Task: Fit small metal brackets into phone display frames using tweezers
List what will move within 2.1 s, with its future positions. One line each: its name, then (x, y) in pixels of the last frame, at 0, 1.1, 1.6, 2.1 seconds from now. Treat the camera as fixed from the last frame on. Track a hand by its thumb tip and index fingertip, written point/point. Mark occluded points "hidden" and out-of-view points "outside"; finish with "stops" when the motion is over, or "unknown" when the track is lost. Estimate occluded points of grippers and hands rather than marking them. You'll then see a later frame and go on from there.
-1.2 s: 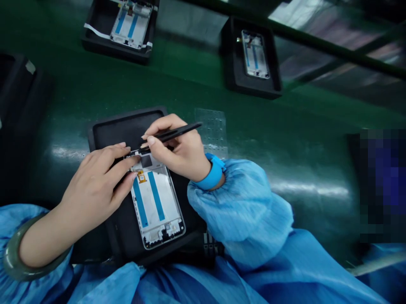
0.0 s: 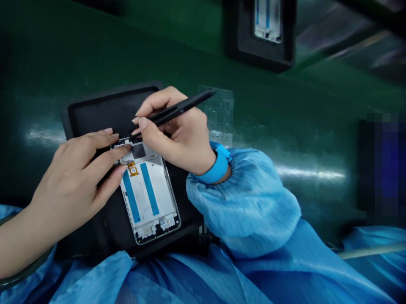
black tweezers: (171, 112) (159, 144) (156, 150) (158, 154)
right hand: (140, 119)/(139, 118) (136, 137)/(125, 138) (133, 144)/(123, 144) (136, 146)/(123, 149)

